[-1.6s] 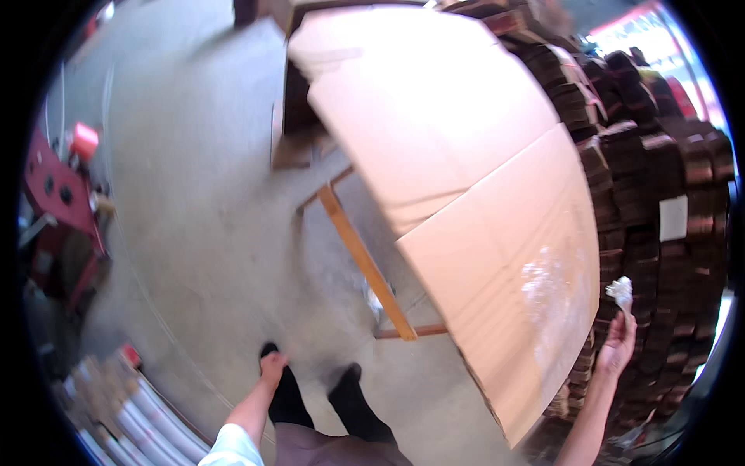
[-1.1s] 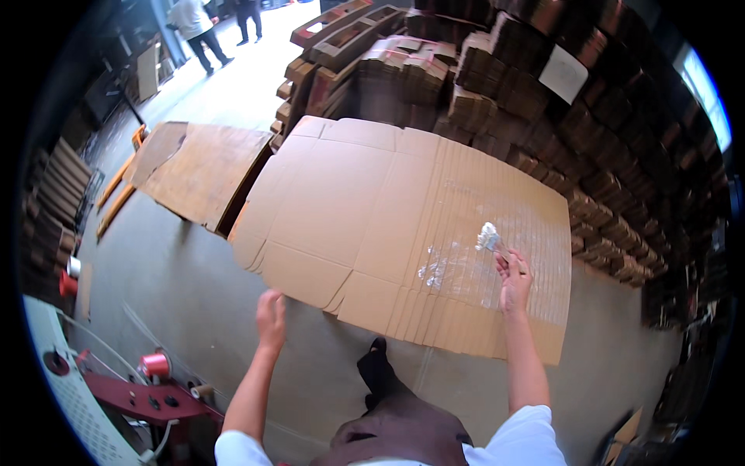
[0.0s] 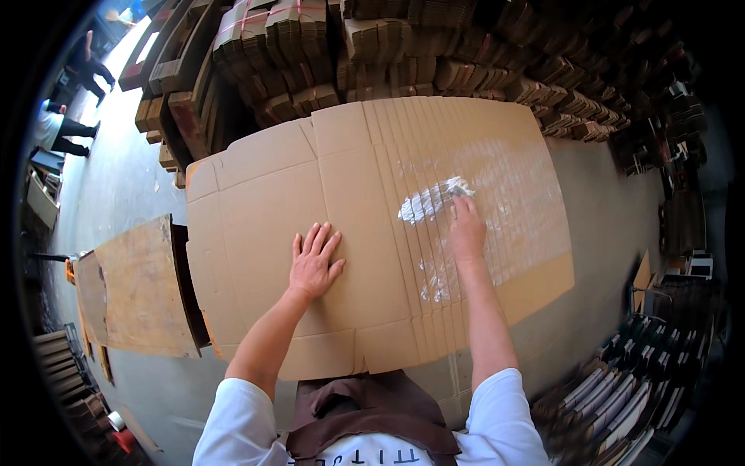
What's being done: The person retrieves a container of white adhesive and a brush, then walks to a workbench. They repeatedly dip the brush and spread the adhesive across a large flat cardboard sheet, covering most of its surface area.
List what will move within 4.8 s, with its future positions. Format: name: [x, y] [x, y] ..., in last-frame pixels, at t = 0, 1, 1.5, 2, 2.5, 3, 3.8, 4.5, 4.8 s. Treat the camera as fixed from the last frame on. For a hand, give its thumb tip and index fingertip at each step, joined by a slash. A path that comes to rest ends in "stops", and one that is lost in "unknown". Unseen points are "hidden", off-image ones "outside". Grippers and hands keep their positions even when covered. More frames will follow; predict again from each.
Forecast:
glue brush with wooden handle: [458, 192] [489, 207] [404, 238] [427, 161] [449, 148] [416, 216] [398, 169] [413, 158] [395, 160]
right hand: [424, 236]/[421, 222] [468, 230]/[467, 218] [410, 253]/[405, 240] [427, 182]/[423, 170] [439, 168]/[437, 157] [424, 225]/[424, 215] [408, 167]/[407, 168] [433, 148]/[429, 146] [408, 150]/[404, 151]

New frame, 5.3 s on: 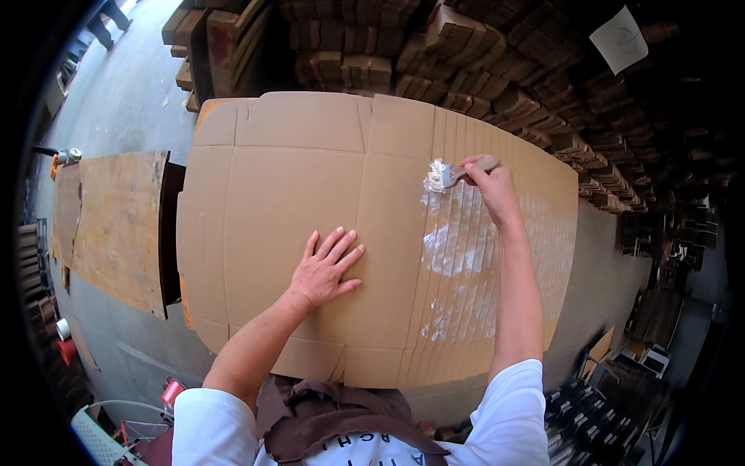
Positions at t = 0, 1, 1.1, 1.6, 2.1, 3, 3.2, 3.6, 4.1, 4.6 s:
glue brush with wooden handle: [453, 175] [445, 187] [456, 192] [455, 207] [446, 244] [446, 248] [448, 233] [435, 259] [428, 294] [432, 298]
right hand: [468, 165]/[463, 168] [457, 174]/[457, 177] [464, 186]/[463, 189] [461, 200]/[460, 201] [450, 243]/[450, 241] [447, 253]/[447, 251] [452, 231]/[453, 230] [442, 260]/[441, 256] [432, 300]/[434, 294] [430, 305]/[432, 300]

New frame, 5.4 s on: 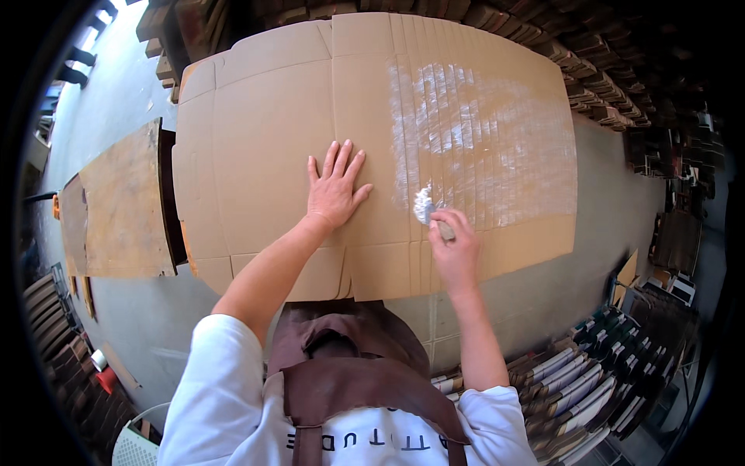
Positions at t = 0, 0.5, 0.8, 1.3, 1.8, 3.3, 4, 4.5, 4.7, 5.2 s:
glue brush with wooden handle: [431, 214] [433, 225] [422, 231] [468, 231] [495, 229] [425, 141] [507, 159] [420, 169] [497, 152] [422, 233]
right hand: [433, 225]/[436, 218] [432, 237]/[436, 229] [423, 251]/[423, 241] [462, 258]/[457, 243] [499, 251]/[496, 237] [423, 160]/[414, 156] [507, 173]/[504, 165] [426, 183]/[423, 179] [480, 169]/[478, 166] [423, 258]/[416, 246]

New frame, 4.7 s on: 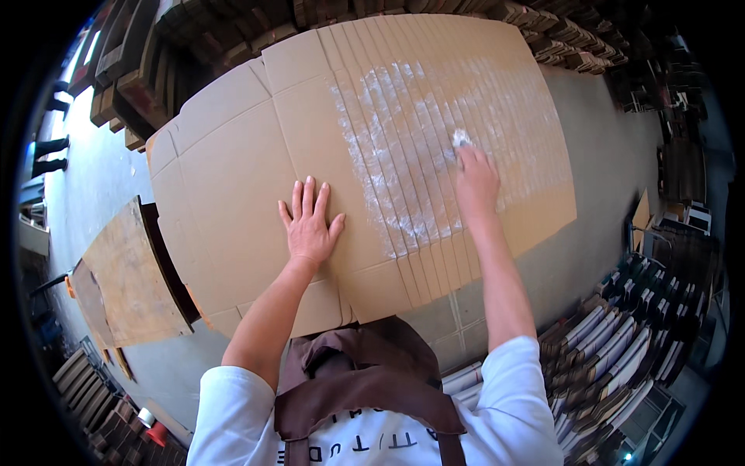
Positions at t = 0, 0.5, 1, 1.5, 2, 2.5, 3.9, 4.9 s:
glue brush with wooden handle: [463, 144] [403, 249] [475, 230] [492, 219] [409, 230] [416, 240] [446, 193] [434, 70]
right hand: [450, 167]/[447, 164] [410, 274]/[400, 264] [456, 261]/[455, 248] [482, 239]/[480, 226] [407, 262]/[401, 248] [411, 268]/[408, 257] [446, 226]/[437, 212] [433, 90]/[427, 82]

